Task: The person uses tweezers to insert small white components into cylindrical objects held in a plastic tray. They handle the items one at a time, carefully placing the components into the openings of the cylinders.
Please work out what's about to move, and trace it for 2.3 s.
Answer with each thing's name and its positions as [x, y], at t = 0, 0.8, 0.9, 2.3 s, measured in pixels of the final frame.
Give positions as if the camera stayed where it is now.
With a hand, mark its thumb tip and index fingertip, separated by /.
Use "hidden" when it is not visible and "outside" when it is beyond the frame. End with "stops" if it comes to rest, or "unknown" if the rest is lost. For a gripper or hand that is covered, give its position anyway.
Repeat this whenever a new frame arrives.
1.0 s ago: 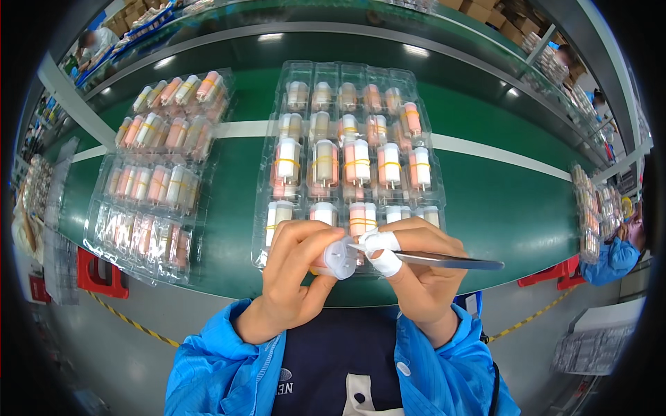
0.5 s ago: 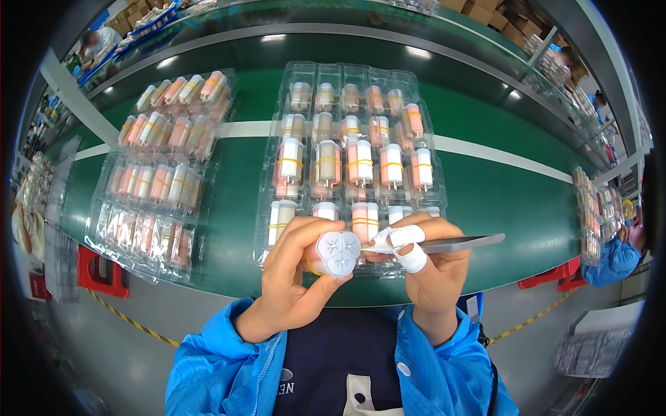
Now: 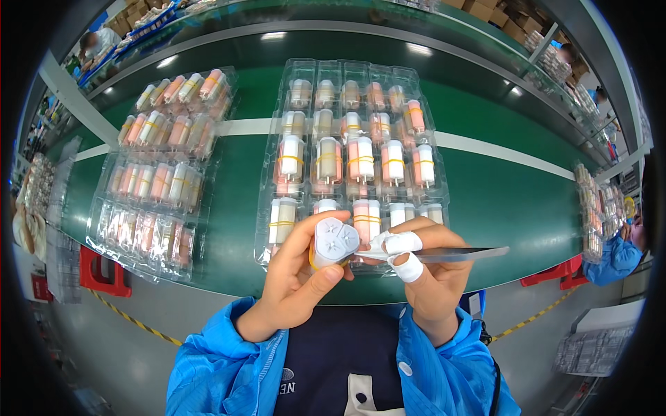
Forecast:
rubber-banded bundle of white-capped cylinders: [334, 242] [334, 249] [333, 251] [342, 257]
left hand: [341, 269]/[339, 211] [343, 275]/[342, 219] [345, 277]/[338, 220] [354, 270]/[340, 231]
right hand: [395, 261]/[394, 241] [393, 266]/[397, 242] [393, 265]/[399, 241] [405, 256]/[407, 237]

